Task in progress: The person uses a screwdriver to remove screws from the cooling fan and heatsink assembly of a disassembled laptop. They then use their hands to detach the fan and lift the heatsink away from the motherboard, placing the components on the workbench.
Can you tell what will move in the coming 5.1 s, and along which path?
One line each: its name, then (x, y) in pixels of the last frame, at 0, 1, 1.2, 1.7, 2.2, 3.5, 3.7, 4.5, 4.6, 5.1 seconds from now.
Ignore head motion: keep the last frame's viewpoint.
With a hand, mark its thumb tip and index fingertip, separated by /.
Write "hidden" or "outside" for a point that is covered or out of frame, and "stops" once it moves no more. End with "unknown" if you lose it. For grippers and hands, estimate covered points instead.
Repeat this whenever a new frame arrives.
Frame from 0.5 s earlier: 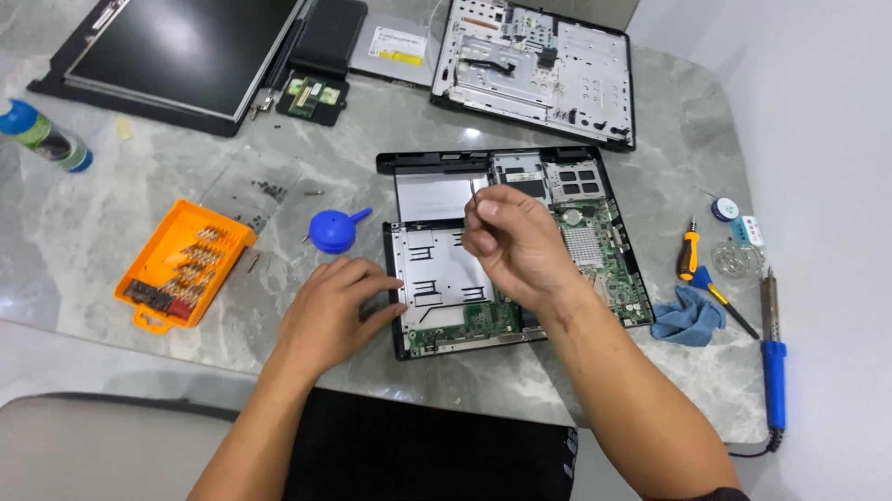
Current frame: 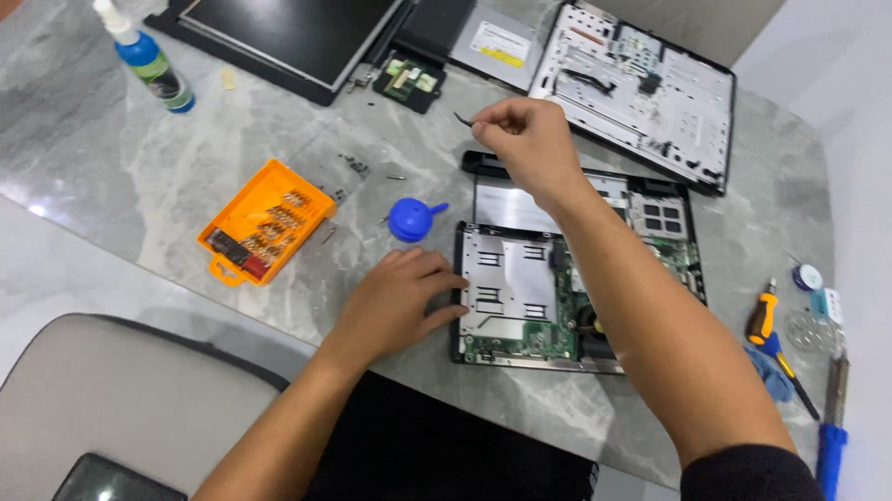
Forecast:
metal tweezers: (474, 124) (412, 125) (378, 131) (270, 185) (263, 194) (417, 125) (436, 115) (746, 329) (761, 382) (738, 419)
left hand: (465, 310)/(464, 287) (461, 311)/(460, 287) (461, 310)/(461, 286) (462, 310)/(459, 288) (456, 305)/(453, 284) (458, 308)/(459, 284) (458, 309)/(461, 284) (465, 327)/(467, 295) (467, 325)/(469, 297) (482, 362)/(488, 352)
right hand: (477, 132)/(474, 124) (409, 128)/(400, 126) (371, 134)/(365, 134) (271, 186)/(265, 185) (260, 198)/(257, 195) (417, 129)/(418, 126) (421, 123)/(418, 119) (742, 347)/(754, 323) (755, 397)/(770, 378) (738, 412)/(739, 402)

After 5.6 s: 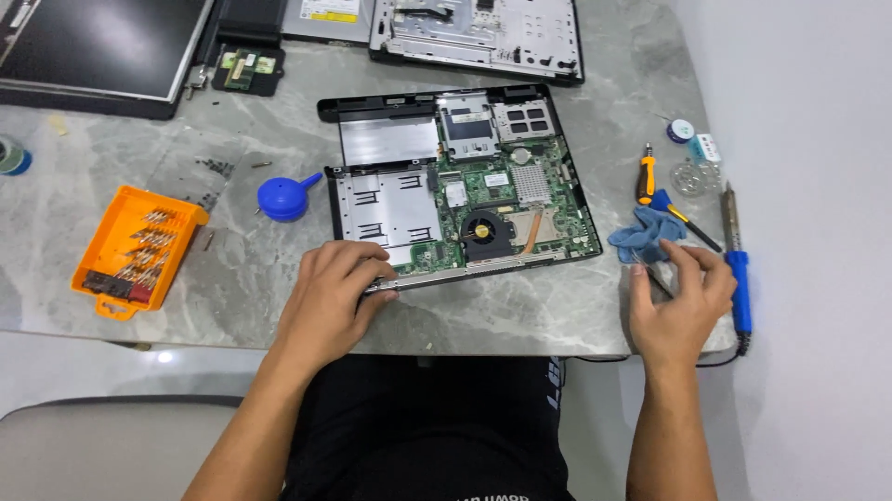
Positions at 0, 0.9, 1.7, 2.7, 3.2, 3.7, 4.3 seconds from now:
open laptop base with green motherboard: (459, 186) (453, 185) (439, 182) stops
left hand: (388, 292)/(392, 278) (391, 290)/(393, 271) (404, 245)/(414, 234) (420, 278)/(411, 274) (421, 289)/(413, 272) (428, 284)/(418, 269) (424, 244)/(443, 226)
right hand: (636, 269)/(660, 245) (561, 279)/(562, 273) (448, 235)/(450, 234) (458, 252)/(447, 258) (456, 252)/(448, 258) (469, 224)/(458, 217) (639, 275)/(643, 269)

